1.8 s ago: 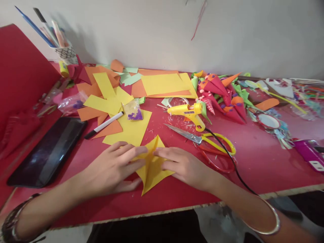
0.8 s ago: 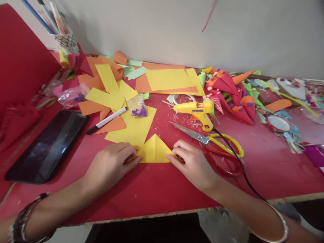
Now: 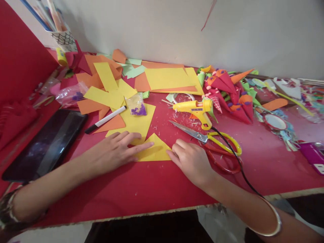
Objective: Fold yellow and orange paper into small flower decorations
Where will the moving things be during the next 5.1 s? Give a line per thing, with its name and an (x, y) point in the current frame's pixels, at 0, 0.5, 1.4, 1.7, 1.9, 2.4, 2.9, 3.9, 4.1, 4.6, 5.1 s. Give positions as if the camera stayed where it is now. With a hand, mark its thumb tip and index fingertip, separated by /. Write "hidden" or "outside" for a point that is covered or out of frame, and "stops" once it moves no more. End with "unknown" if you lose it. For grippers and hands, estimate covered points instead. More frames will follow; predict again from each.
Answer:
yellow origami paper square: (154, 151) (150, 149) (155, 150) (155, 150) (159, 153) (155, 159) (156, 138) (166, 141) (166, 135) (170, 140) (168, 157)
left hand: (137, 154)/(147, 148) (127, 159)/(146, 151) (127, 157)/(147, 142) (145, 161)/(150, 139) (145, 159)/(150, 160) (149, 151)/(135, 159) (140, 137)/(143, 138) (153, 148)/(144, 153) (149, 142)/(140, 147) (151, 144)/(145, 128) (164, 158)/(164, 158)
right hand: (169, 149)/(177, 156) (152, 172)/(138, 161) (194, 177)/(187, 162) (181, 165)/(177, 152) (175, 166)/(169, 156) (176, 146)/(166, 141) (184, 139)/(177, 140) (177, 140)/(180, 121) (182, 136)/(180, 119) (170, 147)/(168, 148) (163, 166)/(171, 166)

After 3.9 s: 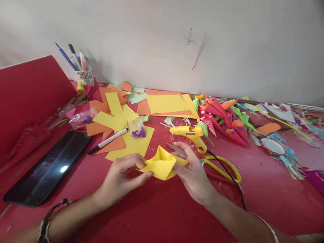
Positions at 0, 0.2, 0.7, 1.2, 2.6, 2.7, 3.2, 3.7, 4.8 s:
yellow origami paper square: (162, 165) (162, 158) (164, 165) (163, 182) (159, 167) (161, 166) (154, 177) (155, 175) (155, 180)
left hand: (149, 171)/(141, 176) (146, 165)/(137, 171) (148, 168)/(143, 152) (159, 183)/(159, 183) (159, 175)/(158, 170) (161, 176)/(160, 184) (167, 177)/(161, 185) (165, 178)/(162, 184) (159, 174)/(167, 181)
right hand: (171, 164)/(176, 145) (176, 161)/(176, 144) (165, 172)/(164, 172) (158, 192)/(166, 193) (166, 170)/(164, 170) (166, 170)/(165, 170) (163, 176)/(163, 180) (163, 174)/(167, 178) (162, 178)/(179, 191)

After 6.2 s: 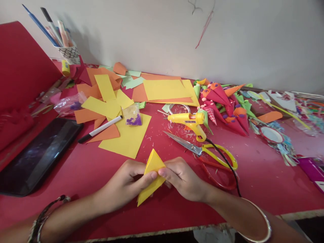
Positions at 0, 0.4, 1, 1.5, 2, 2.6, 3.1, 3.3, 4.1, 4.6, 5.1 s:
yellow origami paper square: (152, 175) (152, 170) (146, 182) (146, 168) (150, 181) (152, 183) (149, 178) (147, 178) (150, 172) (148, 165) (149, 177)
left hand: (158, 177)/(152, 195) (160, 178)/(155, 195) (153, 177)/(146, 188) (146, 158)/(138, 188) (148, 167)/(140, 198) (148, 176)/(145, 200) (154, 170)/(141, 189) (148, 162)/(138, 190) (159, 187)/(155, 194) (156, 174)/(147, 195) (149, 169)/(147, 170)
right hand: (157, 171)/(168, 189) (155, 176)/(156, 194) (151, 183)/(162, 194) (156, 182)/(152, 159) (159, 195)/(154, 176) (159, 174)/(160, 173) (161, 180)/(155, 172) (161, 187)/(155, 177) (160, 169)/(157, 169) (157, 169)/(153, 167) (155, 171)/(154, 175)

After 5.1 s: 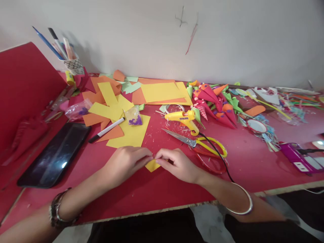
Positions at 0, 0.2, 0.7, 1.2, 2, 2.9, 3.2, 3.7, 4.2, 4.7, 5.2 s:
yellow origami paper square: (152, 165) (160, 162) (160, 162) (154, 176) (153, 165) (114, 131) (111, 133) (114, 131) (119, 136) stops
yellow rectangular paper sheet: (130, 134) (130, 134) (130, 134) (130, 134) (130, 134) (130, 134) (125, 137) (137, 118) (161, 165) (157, 160) (154, 158)
left hand: (152, 159)/(150, 161) (155, 163)/(148, 166) (155, 161)/(149, 175) (161, 157)/(150, 170) (161, 169)/(154, 173) (107, 135)/(104, 139) (114, 128)/(112, 135) (108, 128)/(105, 138) (125, 136)/(125, 135) (146, 172)/(156, 150) (152, 169)/(153, 140)
right hand: (157, 160)/(156, 163) (157, 160)/(160, 161) (162, 157)/(169, 171) (159, 168)/(164, 178) (158, 165)/(170, 173) (135, 159)/(130, 136) (138, 146)/(126, 137) (154, 115)/(143, 114) (176, 166)/(166, 167) (167, 164)/(169, 167) (157, 153)/(163, 156)

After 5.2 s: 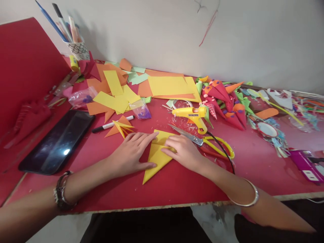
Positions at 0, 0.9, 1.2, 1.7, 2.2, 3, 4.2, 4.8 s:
yellow rectangular paper sheet: (159, 154) (159, 152) (159, 153) (160, 152) (161, 152) (164, 151) (168, 152) (168, 161)
left hand: (157, 165)/(159, 135) (155, 171)/(159, 137) (154, 173)/(158, 139) (150, 176)/(158, 144) (145, 177)/(159, 158) (143, 180)/(160, 158) (157, 162)/(169, 160) (152, 164)/(164, 157)
right hand: (162, 149)/(168, 152) (163, 146)/(166, 150) (162, 147)/(168, 151) (163, 146)/(167, 150) (164, 146)/(167, 148) (175, 183)/(166, 165) (174, 159)/(176, 162) (179, 162)/(168, 157)

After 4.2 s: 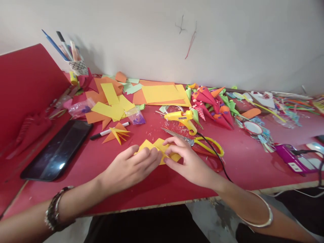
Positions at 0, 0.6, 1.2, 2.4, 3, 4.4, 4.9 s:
yellow rectangular paper sheet: (158, 151) (159, 159) (156, 155) (154, 153) (155, 153) (163, 161) (163, 164)
left hand: (150, 162)/(161, 159) (146, 164)/(157, 157) (146, 166)/(147, 167) (130, 168)/(144, 165) (125, 170)/(140, 165) (146, 161)/(147, 163) (152, 163)/(154, 149)
right hand: (165, 158)/(168, 161) (170, 160)/(161, 157) (162, 166)/(160, 167) (162, 158)/(153, 151) (172, 177)/(164, 162) (167, 144)/(158, 150) (164, 148)/(161, 147)

